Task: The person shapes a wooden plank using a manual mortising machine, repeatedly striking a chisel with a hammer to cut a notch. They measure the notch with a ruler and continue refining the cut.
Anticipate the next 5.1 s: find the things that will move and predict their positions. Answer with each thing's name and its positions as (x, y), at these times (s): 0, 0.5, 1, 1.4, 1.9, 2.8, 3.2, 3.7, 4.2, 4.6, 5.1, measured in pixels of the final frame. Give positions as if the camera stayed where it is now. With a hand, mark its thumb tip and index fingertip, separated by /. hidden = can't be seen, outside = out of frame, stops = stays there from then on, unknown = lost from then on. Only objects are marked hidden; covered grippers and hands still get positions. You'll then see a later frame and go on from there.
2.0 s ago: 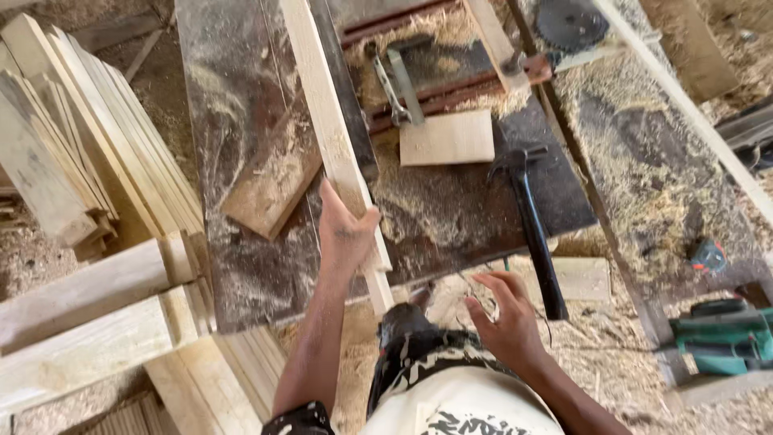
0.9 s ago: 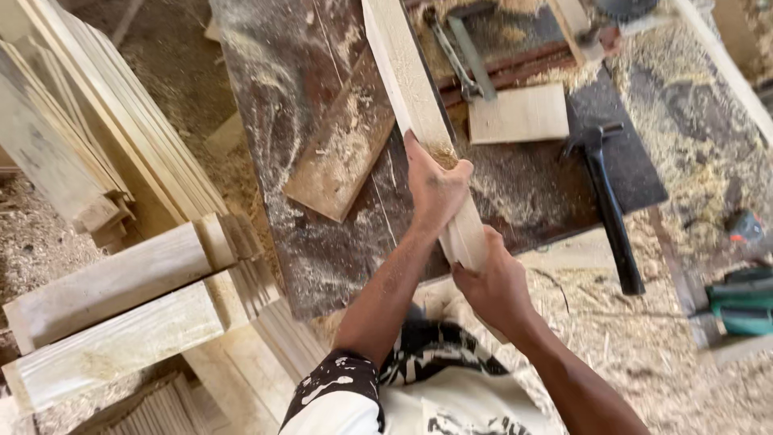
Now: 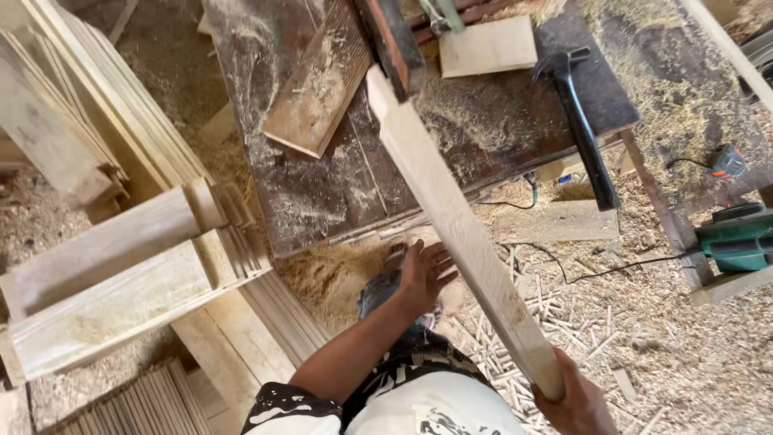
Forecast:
long pale wooden plank with tenon ends: (465, 236) (432, 294) (338, 216) (314, 178) (338, 179) (338, 179) (338, 179) (338, 179) (335, 168) (322, 180) (402, 258)
left hand: (423, 240)/(448, 244) (408, 267)/(423, 264) (333, 218)/(387, 227) (331, 206)/(370, 201) (473, 248)/(478, 258) (574, 158)/(576, 168) (568, 171)/(573, 185) (440, 302)/(439, 315) (166, 255)/(178, 251) (101, 170)/(131, 158) (337, 243)/(355, 230)
right hand: (533, 388)/(552, 342) (581, 388)/(554, 331) (502, 237)/(468, 205) (468, 167)/(441, 141) (718, 31)/(707, 40) (607, 81)/(607, 89) (598, 96)/(601, 103) (603, 72)/(605, 79) (499, 169)/(486, 110) (466, 223)/(466, 197) (520, 383)/(527, 340)

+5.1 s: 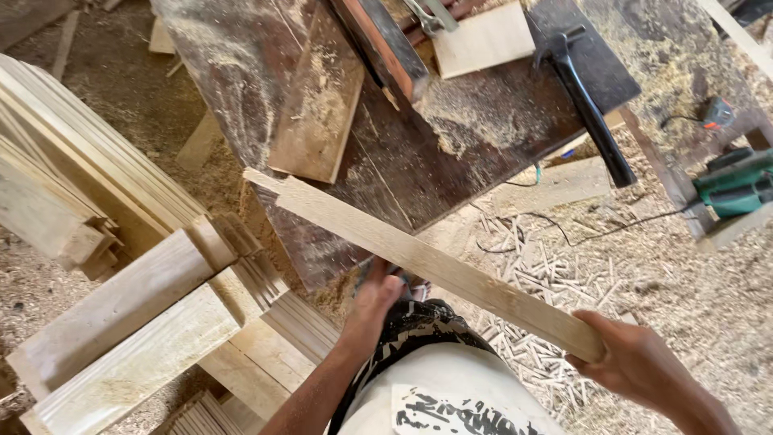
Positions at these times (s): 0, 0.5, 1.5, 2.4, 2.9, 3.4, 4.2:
long pale wooden plank with tenon ends: (429, 263) (510, 299) (463, 170) (443, 155) (434, 144) (424, 130) (398, 93)
left hand: (383, 274)/(387, 251) (499, 295)/(490, 288) (463, 152)/(421, 141) (434, 120)/(422, 116) (423, 109)/(411, 107) (409, 92)/(394, 93) (377, 52)/(381, 69)
right hand: (571, 367)/(570, 324) outside/(617, 405) (535, 333)/(547, 287) (520, 310)/(526, 257) (506, 293)/(513, 240) (495, 274)/(502, 218) (459, 216)/(467, 166)

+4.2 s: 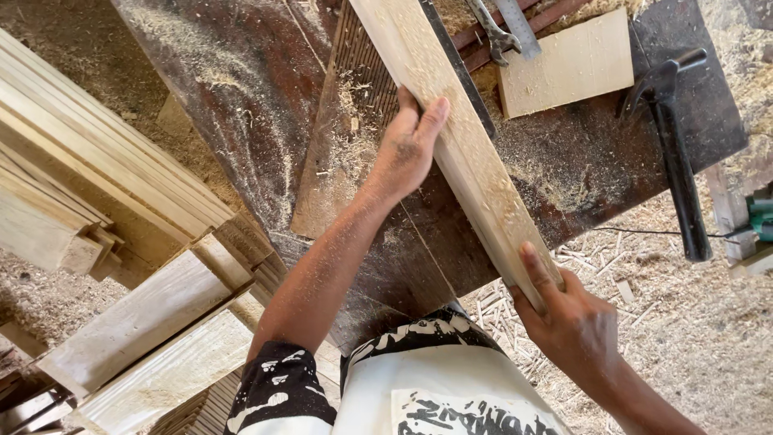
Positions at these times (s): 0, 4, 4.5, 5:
long pale wooden plank with tenon ends: (444, 121) outside hidden hidden
right hand: (511, 296)/(530, 249) outside unknown

